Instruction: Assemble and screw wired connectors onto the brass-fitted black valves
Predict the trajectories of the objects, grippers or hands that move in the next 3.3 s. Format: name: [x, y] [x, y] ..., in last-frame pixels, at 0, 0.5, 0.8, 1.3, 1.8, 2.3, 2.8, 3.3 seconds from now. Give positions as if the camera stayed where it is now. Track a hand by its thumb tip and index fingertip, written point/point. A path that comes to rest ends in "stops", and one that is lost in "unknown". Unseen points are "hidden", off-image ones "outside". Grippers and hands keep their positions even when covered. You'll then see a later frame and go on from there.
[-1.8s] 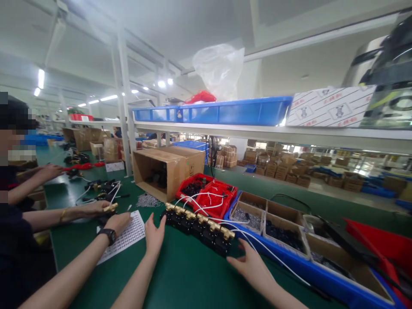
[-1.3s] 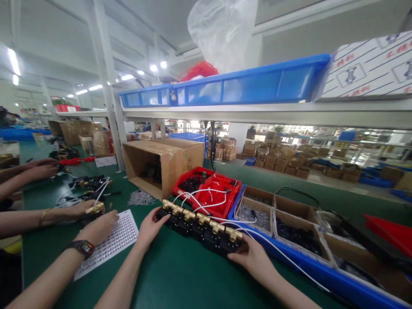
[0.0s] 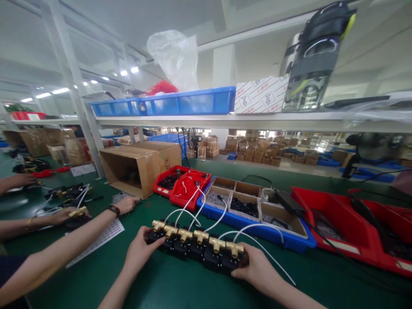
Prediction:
row of black valves with brass fittings: [195, 245] [250, 280] [297, 304] outside outside outside outside outside
left hand: [164, 236]/[153, 232] [196, 263]/[187, 247] [225, 279]/[219, 262] [251, 300]/[240, 277] outside/[300, 288] outside [265, 297]/[263, 284] [285, 302]/[279, 294]
right hand: [235, 275]/[231, 257] outside/[294, 290] outside outside outside/[365, 308] outside outside outside

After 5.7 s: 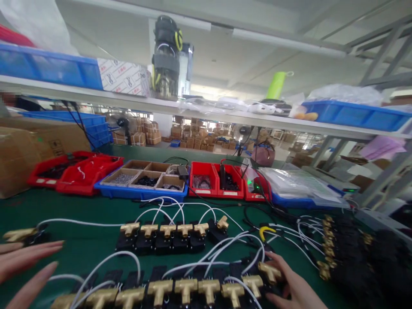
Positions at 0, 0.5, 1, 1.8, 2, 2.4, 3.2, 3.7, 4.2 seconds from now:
black valve with brass fitting: [269, 276] [264, 268] [264, 265] [240, 230] [241, 231] [240, 229] [246, 240] [249, 244] [245, 245]
right hand: [271, 293]/[262, 254] [264, 284]/[254, 260] [270, 286]/[257, 260] [243, 247]/[238, 229] [250, 229]/[239, 222] [240, 242]/[240, 239] [255, 265]/[250, 261] [257, 252]/[251, 243] [265, 242]/[246, 229]

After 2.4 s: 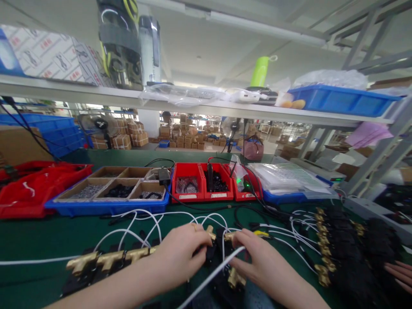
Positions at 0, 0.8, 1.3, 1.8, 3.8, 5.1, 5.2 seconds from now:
black valve with brass fitting: [229, 241] [236, 255] [239, 258] [235, 260] [245, 261] [227, 274] [227, 274]
left hand: [204, 252]/[211, 255] [204, 259]/[213, 243] [227, 255]/[225, 257] [227, 265]/[232, 269] [246, 265]/[252, 263] outside outside/[229, 304]
right hand: [229, 258]/[229, 254] [247, 288]/[242, 281] [249, 266]/[242, 256] [257, 252]/[236, 239] unknown

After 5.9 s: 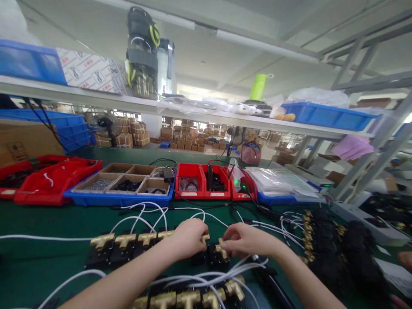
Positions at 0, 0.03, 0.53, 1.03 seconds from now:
black valve with brass fitting: [220, 255] [220, 255] [214, 247] [215, 250]
left hand: [203, 245]/[206, 242] [202, 245]/[205, 243] [203, 253]/[207, 245] outside
right hand: [225, 251]/[223, 244] [223, 251]/[224, 246] [228, 241]/[214, 240] [258, 284]/[253, 296]

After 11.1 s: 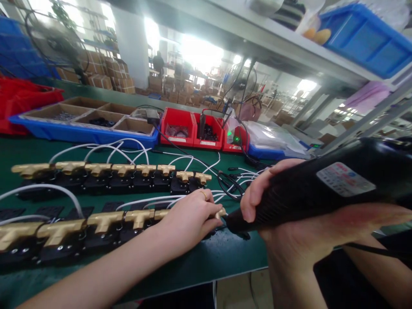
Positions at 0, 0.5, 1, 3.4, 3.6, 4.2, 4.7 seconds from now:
black electric screwdriver: [322, 187] [299, 180] [288, 180] [342, 221] [319, 206] [297, 198] [287, 201]
left hand: [219, 220]/[218, 223] [218, 213]/[217, 221] [215, 215]/[220, 223] [218, 232]/[224, 227] [216, 224]/[221, 227] [215, 220]/[215, 228] [214, 219]/[217, 229]

